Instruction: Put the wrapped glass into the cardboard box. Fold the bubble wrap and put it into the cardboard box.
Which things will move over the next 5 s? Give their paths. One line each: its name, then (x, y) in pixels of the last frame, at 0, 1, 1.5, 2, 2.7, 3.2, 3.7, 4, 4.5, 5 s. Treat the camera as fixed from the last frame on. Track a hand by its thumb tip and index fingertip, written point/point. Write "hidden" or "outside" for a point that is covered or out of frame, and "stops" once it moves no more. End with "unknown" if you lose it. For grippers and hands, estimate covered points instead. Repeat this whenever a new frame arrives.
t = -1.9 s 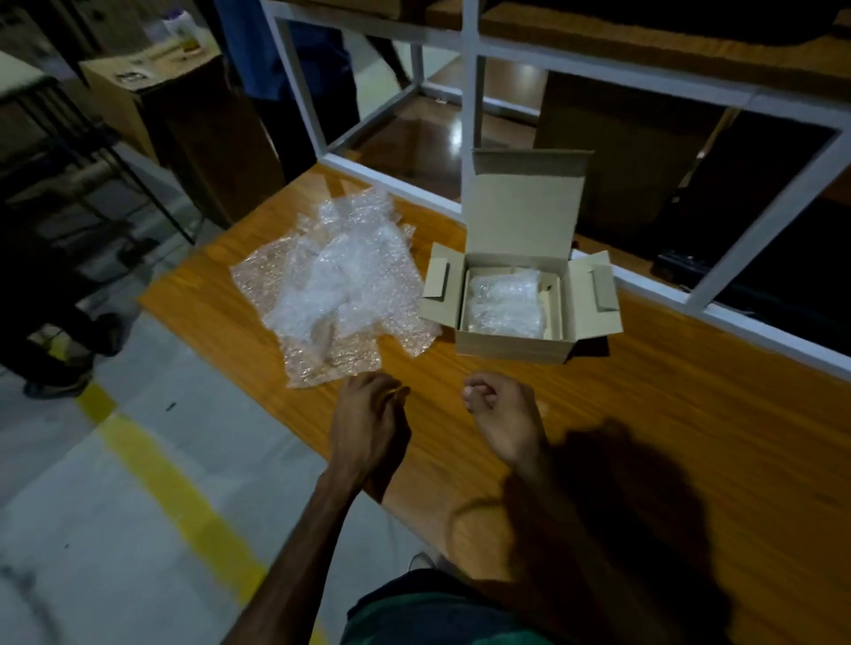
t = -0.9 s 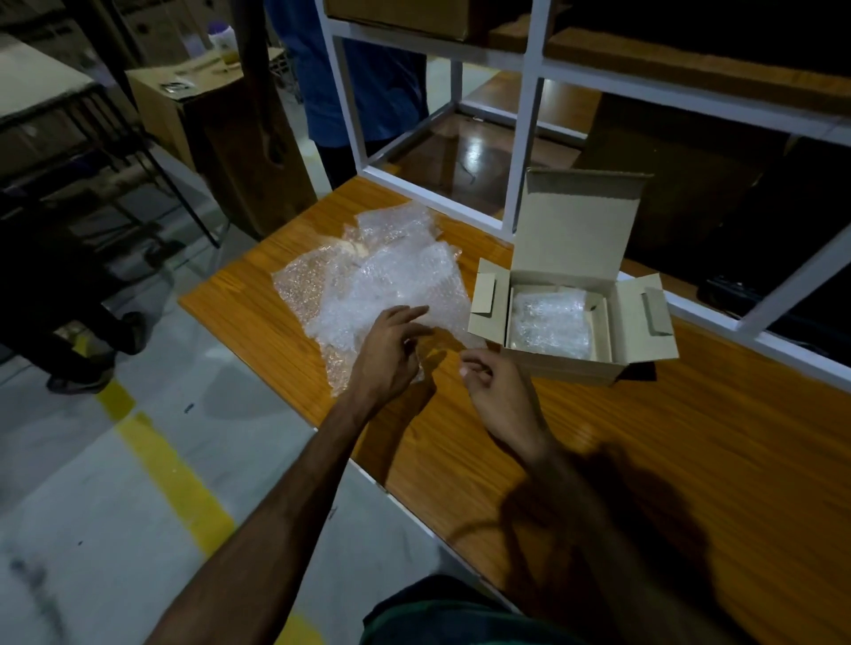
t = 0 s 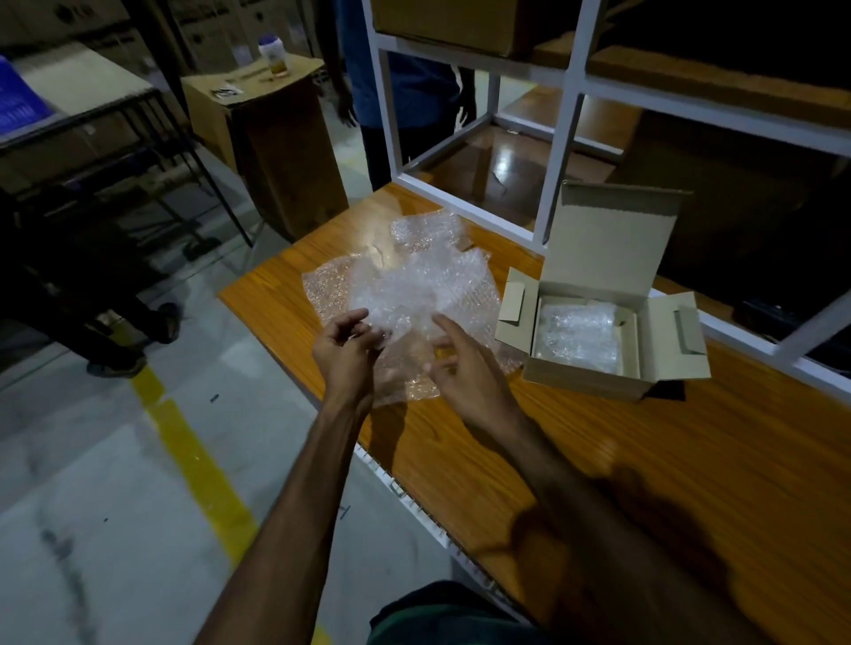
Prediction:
long bubble wrap sheet: (415, 309) (475, 305) (504, 347) (506, 402) (554, 461) (568, 459) (568, 457) (566, 457) (559, 456) (575, 462)
left hand: (381, 338)/(370, 316) (459, 331)/(479, 351) (438, 314)/(406, 272) (422, 379)/(412, 330) (430, 427)/(423, 386) (541, 472)/(524, 447) (570, 463)/(558, 414) (515, 429)/(488, 382) (480, 415)/(446, 396) (543, 430)/(538, 395)
right hand: (429, 362)/(434, 311) (565, 305)/(522, 298) (613, 373)/(611, 359) (633, 477)/(639, 470) (724, 545)/(759, 519) (708, 511)/(727, 465) (616, 486)/(644, 446) (659, 497)/(696, 460) (676, 509)/(713, 474) (674, 509)/(711, 475)

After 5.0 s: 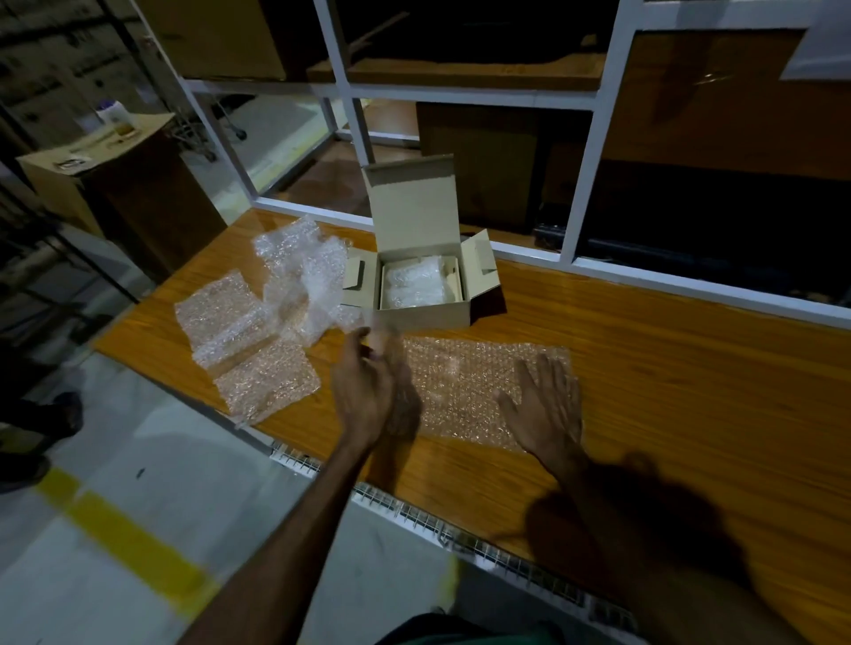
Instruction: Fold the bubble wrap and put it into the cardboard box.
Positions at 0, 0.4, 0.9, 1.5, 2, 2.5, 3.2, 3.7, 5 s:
long bubble wrap sheet: (439, 386) (477, 365) (494, 381) (482, 392) (487, 400) (493, 415) (489, 421) (496, 422) (438, 285)
left hand: (378, 355)/(367, 330) (521, 375)/(521, 356) (566, 420)/(557, 428) (441, 387)/(420, 381) (438, 369)/(444, 366) (486, 453)/(480, 449) (484, 441)/(469, 404) (475, 443)/(449, 388) (389, 311)/(406, 305)
right hand: (498, 387)/(523, 356) (566, 352)/(550, 365) (570, 357)/(558, 359) (512, 388)/(509, 365) (522, 380)/(515, 327) (533, 378)/(515, 377) (494, 405)/(500, 365) (502, 416)/(501, 384) (469, 253)/(458, 261)

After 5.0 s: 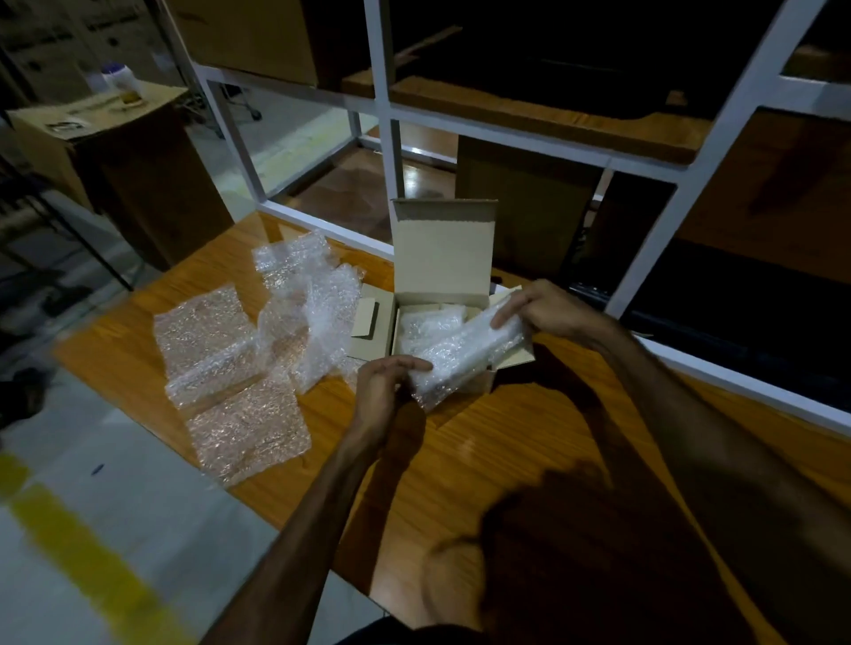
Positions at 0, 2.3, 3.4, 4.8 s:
long bubble wrap sheet: (465, 354) (455, 331) (443, 336) (443, 334)
left hand: (403, 378)/(426, 375) (475, 363)/(450, 330) (443, 358)/(414, 331) (249, 458)/(240, 442)
right hand: (505, 320)/(492, 328) (480, 336)/(483, 328) (476, 354)/(474, 338) (387, 471)/(381, 451)

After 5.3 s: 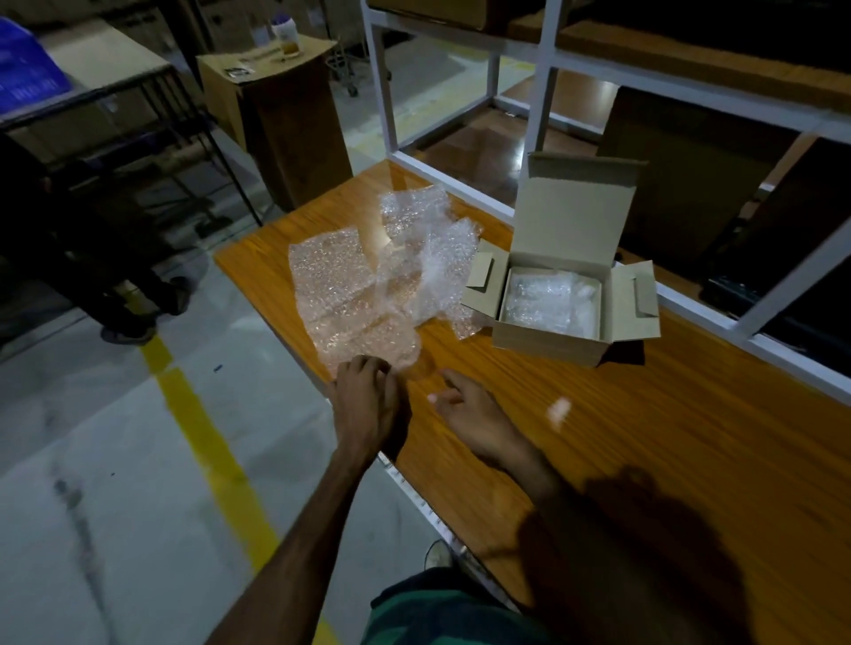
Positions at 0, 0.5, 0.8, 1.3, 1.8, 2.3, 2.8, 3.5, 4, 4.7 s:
long bubble wrap sheet: (348, 309) (395, 367) (440, 394) (475, 410) (510, 425) (510, 424) (516, 426) (588, 447) (601, 463) (585, 434)
left hand: (389, 371)/(388, 376) (455, 412)/(457, 396) (521, 451)/(501, 402) unknown
right hand: (430, 393)/(438, 361) (491, 411)/(504, 398) (561, 442)/(567, 422) unknown

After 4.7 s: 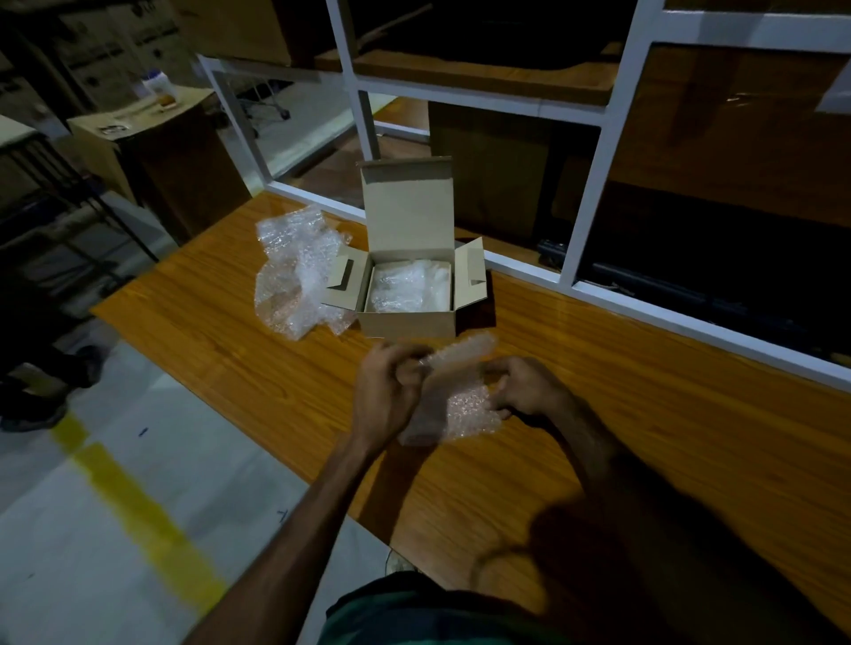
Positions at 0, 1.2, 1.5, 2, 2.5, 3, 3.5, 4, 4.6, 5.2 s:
long bubble wrap sheet: (452, 395) (431, 411) (433, 410) (429, 412) (406, 342) (392, 301) (402, 284) (404, 290) stops
left hand: (420, 366)/(427, 350) (424, 408)/(419, 371) (420, 404)/(406, 367) (414, 409)/(383, 379) (380, 357)/(340, 329) (379, 325)/(362, 301) (379, 305)/(365, 288) (391, 301)/(382, 314) (390, 308)/(379, 305) (375, 297)/(332, 288)
right hand: (488, 403)/(480, 372) (432, 408)/(436, 373) (437, 408)/(457, 368) (446, 405)/(452, 389) (427, 319)/(451, 293) (414, 306)/(400, 275) (394, 255)/(390, 248) (387, 268)/(373, 259) (386, 278)/(371, 273) (375, 272)/(379, 273)

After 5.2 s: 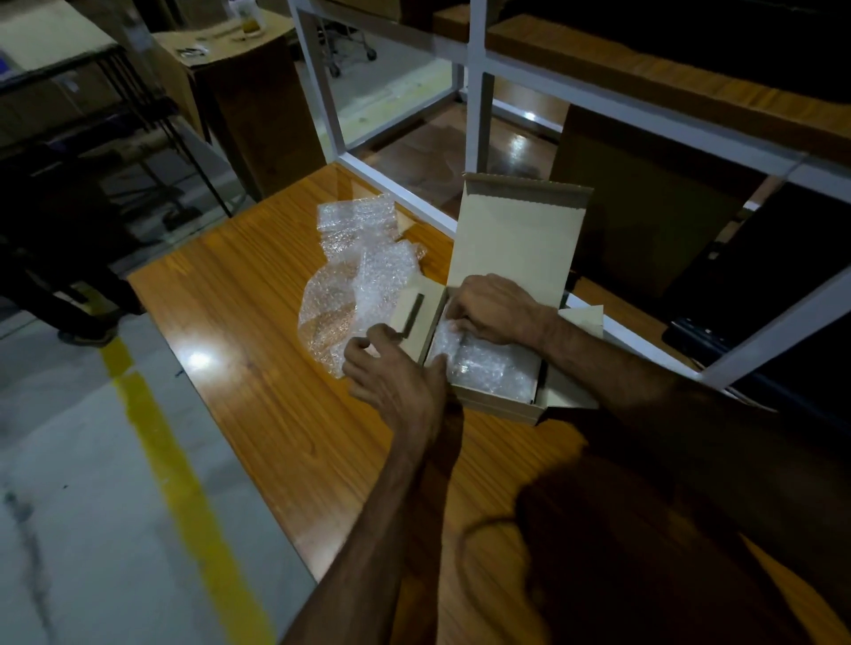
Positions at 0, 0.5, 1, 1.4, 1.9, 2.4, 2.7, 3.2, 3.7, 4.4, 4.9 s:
left hand: (445, 358)/(394, 337) (442, 355)/(393, 357) (438, 366)/(373, 344) (485, 384)/(459, 370) (499, 377)/(445, 405) (478, 376)/(443, 395) (473, 362)/(442, 387) (470, 373)/(434, 391) (490, 379)/(434, 399) (482, 399)/(442, 393) (483, 404)/(445, 389)
right hand: (451, 320)/(454, 317) (448, 313)/(445, 305) (488, 325)/(463, 306) (494, 328)/(453, 308) (470, 335)/(444, 319) (489, 334)/(464, 309) (475, 323)/(458, 308) (473, 331)/(457, 316) (470, 333)/(463, 322) (473, 345)/(453, 323) (471, 343)/(457, 322)

